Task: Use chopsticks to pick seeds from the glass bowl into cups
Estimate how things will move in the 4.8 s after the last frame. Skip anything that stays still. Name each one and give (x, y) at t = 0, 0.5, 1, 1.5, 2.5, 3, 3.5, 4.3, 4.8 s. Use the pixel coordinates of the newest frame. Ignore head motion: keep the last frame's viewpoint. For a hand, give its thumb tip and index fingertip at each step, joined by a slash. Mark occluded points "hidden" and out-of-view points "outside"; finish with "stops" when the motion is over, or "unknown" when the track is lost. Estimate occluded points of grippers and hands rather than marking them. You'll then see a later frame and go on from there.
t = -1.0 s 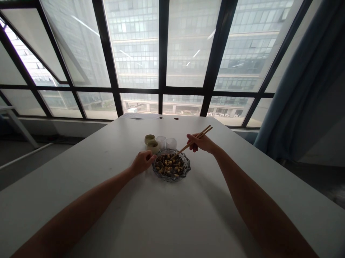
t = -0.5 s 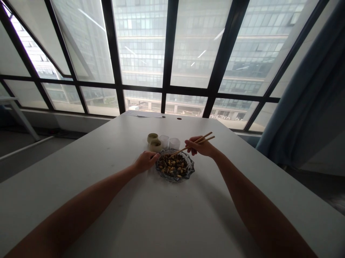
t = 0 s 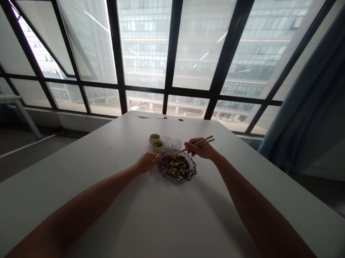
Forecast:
pair of wooden chopsticks: (192, 146) (194, 145) (202, 142) (208, 141) (205, 142) (183, 145) (193, 143) (201, 142) (189, 146)
left hand: (161, 154)/(152, 162) (162, 154)/(153, 162) (156, 152)/(155, 145) (156, 154)/(153, 150) (156, 154)/(154, 143) stops
right hand: (183, 144)/(187, 151) (186, 140)/(188, 148) (201, 134)/(200, 141) (207, 132)/(207, 139) (203, 131)/(204, 139) (180, 139)/(179, 146) (187, 134)/(187, 145) (190, 134)/(195, 148) (182, 139)/(186, 150)

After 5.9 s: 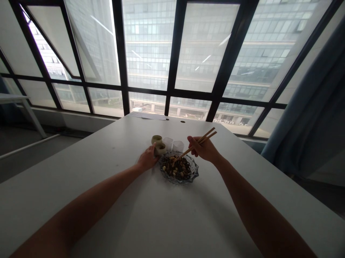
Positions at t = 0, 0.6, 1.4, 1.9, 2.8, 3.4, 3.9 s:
pair of wooden chopsticks: (196, 145) (198, 144) (211, 135) (186, 145) (203, 145) (203, 146) (213, 145)
left hand: (159, 156)/(156, 142) (159, 155)/(156, 143) (160, 157)/(158, 144) (160, 156)/(158, 144) (160, 155)/(156, 143) (159, 155)/(156, 143) (158, 147)/(154, 141)
right hand: (187, 136)/(190, 149) (190, 135)/(192, 148) (219, 123)/(212, 134) (185, 137)/(182, 146) (195, 136)/(199, 147) (197, 138)/(199, 148) (211, 134)/(213, 144)

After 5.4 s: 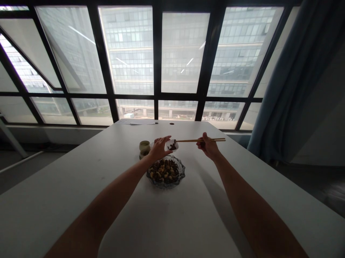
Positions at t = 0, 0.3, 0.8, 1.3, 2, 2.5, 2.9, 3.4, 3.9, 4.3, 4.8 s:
pair of wooden chopsticks: (201, 140) (196, 138) (188, 146) (184, 147) (191, 143) (183, 140) (173, 145) (178, 155) (180, 154) (179, 155) (182, 150)
clear plastic cup: (172, 145) (170, 148) (165, 150) stops
left hand: (171, 152)/(171, 137) (171, 152)/(170, 138) (157, 155)/(157, 151) (149, 157)/(147, 147) (149, 157)/(146, 147) (149, 160)/(146, 144) (149, 159)/(146, 145) (150, 158)/(143, 145) (149, 156)/(143, 147) (149, 156)/(144, 147) (146, 153)/(144, 148)
right hand: (202, 131)/(201, 140) (197, 130)/(194, 139) (184, 138)/(185, 147) (180, 140)/(181, 148) (190, 134)/(191, 140) (185, 129)/(182, 139) (170, 139)/(168, 146) (169, 146)/(176, 157) (170, 151)/(178, 158) (169, 157)/(177, 161) (177, 141)/(181, 151)

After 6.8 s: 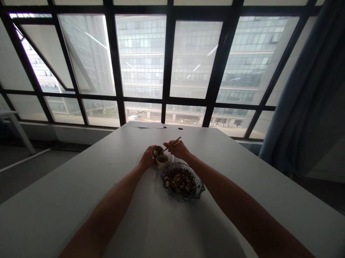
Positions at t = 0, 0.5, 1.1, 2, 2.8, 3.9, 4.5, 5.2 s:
pair of wooden chopsticks: (170, 146) (197, 148) (213, 161) (215, 157) (212, 153) (174, 146) (201, 148) (196, 162)
left hand: (157, 157)/(158, 147) (158, 156)/(156, 147) (154, 148)/(150, 145) (155, 151)/(151, 145) (157, 157)/(153, 146) (159, 157)/(155, 147) (159, 157)/(155, 147) (156, 152)/(154, 146)
right hand: (163, 143)/(167, 149) (190, 139)/(190, 150) (202, 156)/(208, 167) (208, 149)/(210, 160) (213, 140)/(211, 152) (168, 142)/(171, 149) (193, 141)/(194, 153) (186, 161)/(193, 167)

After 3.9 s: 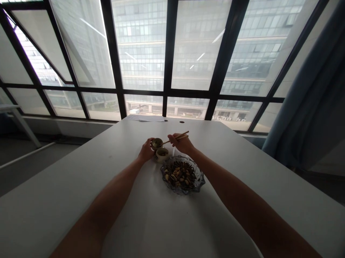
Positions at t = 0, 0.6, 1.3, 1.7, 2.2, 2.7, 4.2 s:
pair of wooden chopsticks: (174, 139) (202, 140) (196, 155) (198, 149) (194, 151) (195, 150) (213, 137)
left hand: (159, 150)/(155, 140) (159, 150)/(155, 140) (156, 145)/(154, 139) (157, 144)/(154, 140) (164, 151)/(160, 148) (166, 154)/(166, 148) (169, 152)/(170, 153)
right hand: (168, 134)/(171, 142) (193, 133)/(194, 145) (186, 154)/(193, 160) (188, 143)/(193, 154) (183, 149)/(189, 155) (183, 146)/(190, 155) (210, 126)/(206, 137)

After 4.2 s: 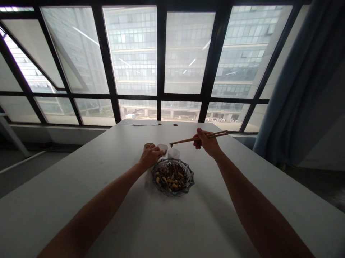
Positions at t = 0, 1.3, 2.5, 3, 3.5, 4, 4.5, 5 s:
pair of wooden chopsticks: (199, 138) (202, 139) (191, 148) (185, 152) (193, 144) (196, 140) (190, 143) (192, 141)
left hand: (162, 155)/(163, 156) (171, 154)/(168, 161) (164, 156)/(163, 158) (146, 154)/(146, 152) (152, 157)/(146, 149) (154, 162)/(149, 151) stops
right hand: (196, 128)/(194, 139) (200, 128)/(197, 139) (186, 139)/(188, 151) (176, 148)/(181, 156) (191, 132)/(193, 143) (191, 131)/(189, 140) (184, 137)/(183, 144) (189, 131)/(186, 142)

